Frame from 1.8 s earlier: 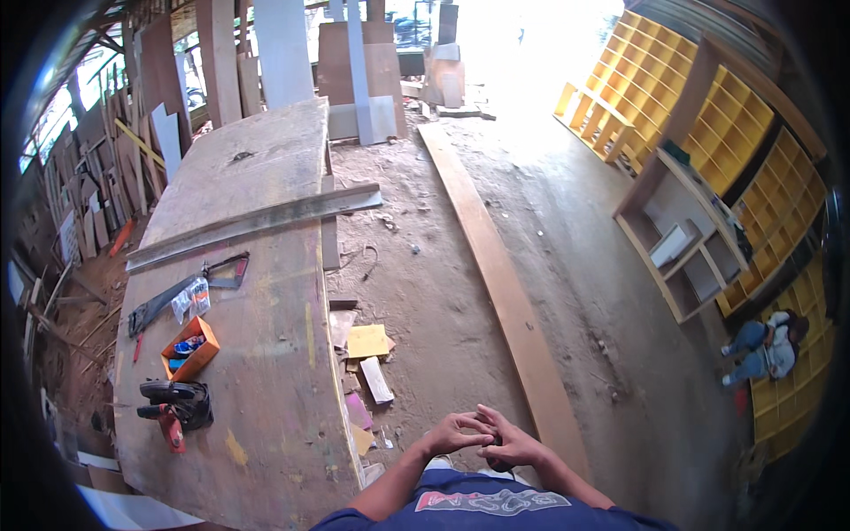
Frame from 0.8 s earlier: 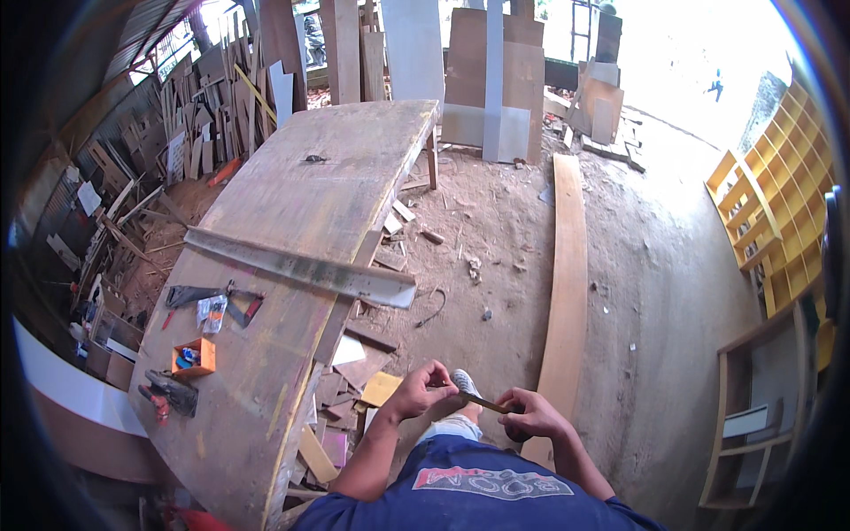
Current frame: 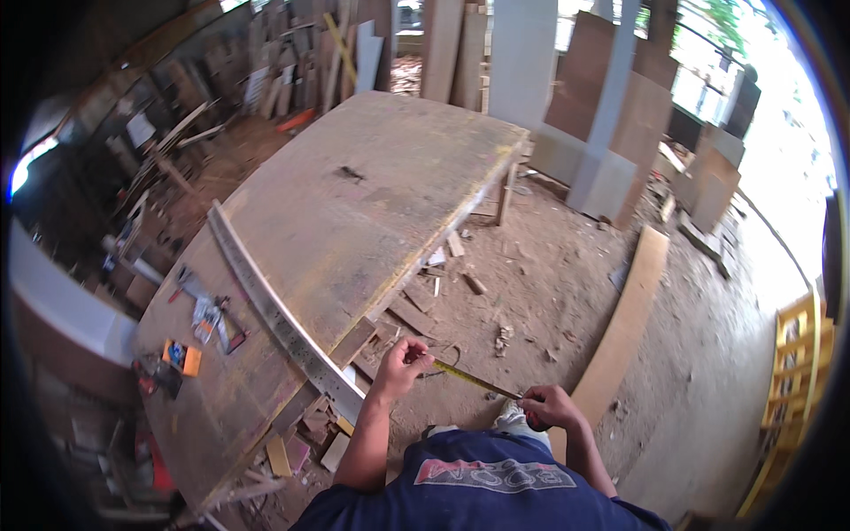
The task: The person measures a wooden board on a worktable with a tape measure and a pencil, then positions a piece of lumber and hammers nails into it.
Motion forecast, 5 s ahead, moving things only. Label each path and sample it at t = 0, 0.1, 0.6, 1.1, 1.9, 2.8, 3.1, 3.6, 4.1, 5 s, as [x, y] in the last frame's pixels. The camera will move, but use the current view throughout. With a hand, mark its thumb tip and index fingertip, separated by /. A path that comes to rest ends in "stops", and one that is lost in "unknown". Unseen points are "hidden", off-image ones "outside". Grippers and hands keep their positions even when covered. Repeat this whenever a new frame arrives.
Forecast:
red and black tape measure: [534, 413] [543, 385] [519, 287] [482, 215] [424, 168] [382, 174] [381, 175] [377, 173] [379, 175] [401, 142]
long gray L-shaped wooden guide rail: [272, 316] [272, 316] [272, 316] [272, 316] [265, 311] [256, 304] [252, 299] [253, 298] [256, 265] [256, 265]
left hand: [433, 358]/[426, 350] [416, 346]/[408, 341] [319, 336]/[314, 333] [278, 309]/[276, 310] [324, 355]/[295, 370] [326, 376]/[297, 389] [326, 376]/[297, 389] [326, 380]/[297, 392] [316, 325]/[289, 322] [309, 243]/[305, 241]
right hand: [522, 403]/[525, 403] [528, 379]/[529, 378] [505, 294]/[508, 294] [480, 230]/[486, 233] [414, 173]/[419, 173] [374, 177]/[379, 177] [374, 178]/[378, 178] [374, 174]/[375, 175] [377, 177]/[376, 178] [405, 151]/[404, 150]

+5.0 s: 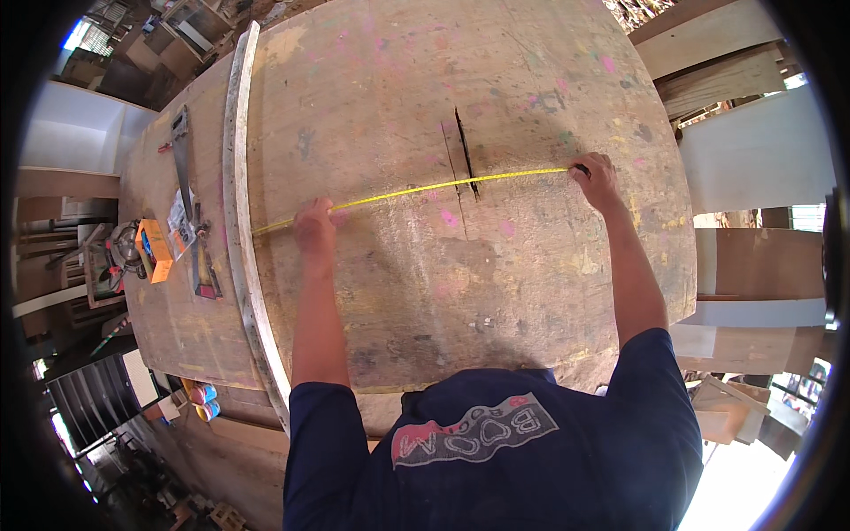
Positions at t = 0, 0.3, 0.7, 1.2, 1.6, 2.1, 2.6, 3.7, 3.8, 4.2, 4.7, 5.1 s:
left hand: [334, 212]/[330, 207] [322, 247]/[303, 227] [281, 366]/[251, 370] [282, 374]/[257, 377] [281, 371]/[256, 375] stops

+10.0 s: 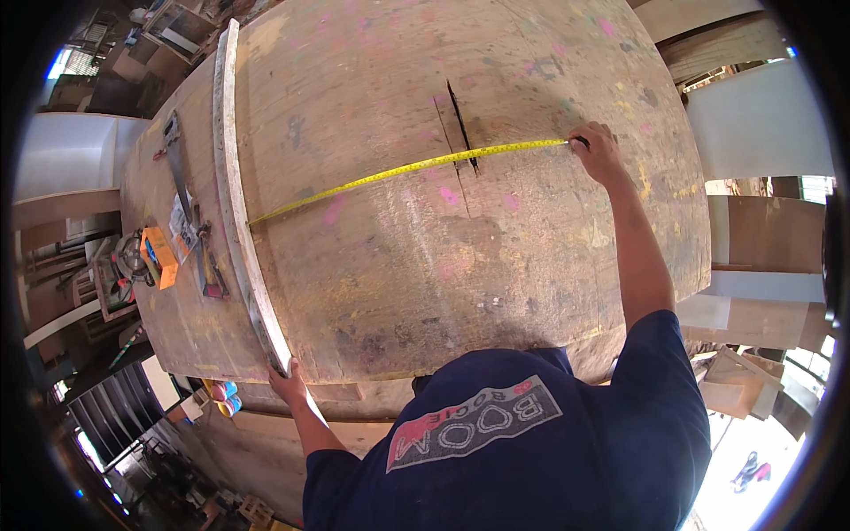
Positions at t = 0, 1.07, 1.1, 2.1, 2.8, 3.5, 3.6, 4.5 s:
red and black tape measure: [579, 142] [581, 137] [580, 137] [593, 167] [452, 292] [253, 347] [244, 356] [221, 350]
long gray L-shaped wooden guide rail: [235, 226] [236, 226] [236, 226] [240, 231] [251, 282] [255, 293] [257, 296] [262, 307]
dark-handled metal hammer: [212, 258] [212, 258] [212, 258] [212, 258] [212, 258] [212, 258] [212, 258] [221, 279]
left hand: [295, 361]/[267, 362] [296, 360]/[267, 363] [295, 360]/[267, 363] [299, 355]/[269, 359] [306, 346]/[276, 354] stops
right hand: [576, 144]/[574, 138] [576, 139]/[573, 134] [576, 139]/[573, 134] [589, 161]/[591, 165] [458, 248]/[453, 232] [251, 333]/[252, 321] [246, 342]/[244, 327] [238, 271]/[240, 252]

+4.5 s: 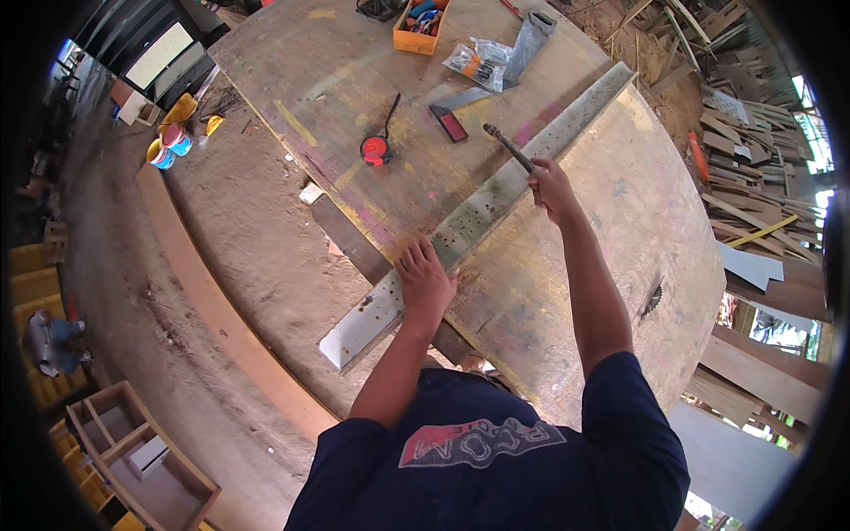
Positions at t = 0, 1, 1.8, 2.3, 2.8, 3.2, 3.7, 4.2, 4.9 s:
long gray L-shaped wooden guide rail: [486, 206] [479, 212] [475, 217] [473, 218] [484, 210] [492, 203] [489, 209] [486, 210] [482, 214]
dark-handled metal hammer: [515, 153] [541, 244] [470, 288] [471, 294] [465, 290] [464, 293] [467, 323] [425, 345] [427, 320]
left hand: [453, 270]/[421, 236] [451, 272]/[418, 237] [442, 283]/[408, 251] [441, 287]/[408, 250] unknown
right hand: [529, 174]/[529, 164] [527, 285]/[523, 285] [486, 314]/[496, 309] [493, 313]/[503, 303] [489, 310]/[498, 300] [479, 319]/[489, 312] [462, 348]/[471, 346] [410, 369]/[417, 371] [412, 343]/[419, 348]

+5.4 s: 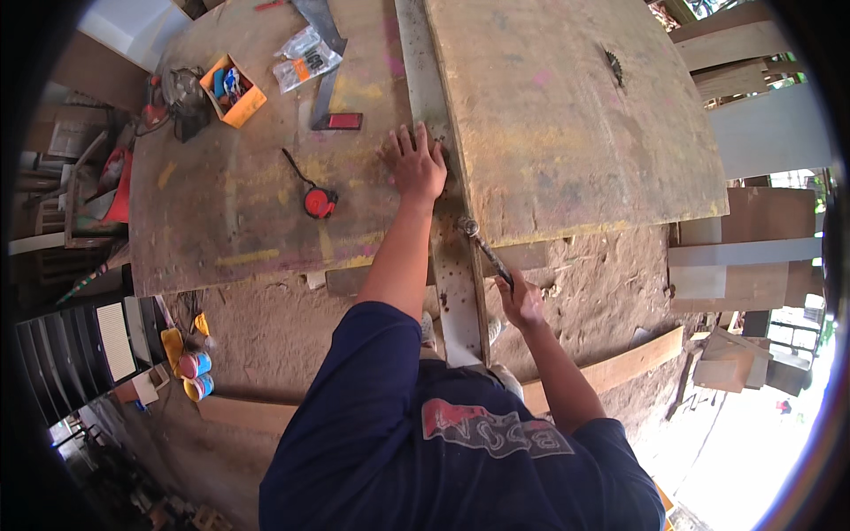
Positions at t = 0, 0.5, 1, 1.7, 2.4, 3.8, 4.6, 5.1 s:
long gray L-shaped wooden guide rail: [439, 150] [440, 149] [444, 153] [437, 133] [430, 113] hidden hidden [423, 72]
dark-handled metal hammer: [490, 256] [490, 260] [523, 233] [478, 89] [446, 92] outside outside [390, 52]
right hand: [499, 281]/[509, 278] [498, 282]/[508, 277] [524, 265]/[528, 270] [490, 121]/[495, 121] [462, 115]/[468, 113] [459, 14]/[467, 20] [452, 16]/[462, 20] [388, 66]/[391, 83]

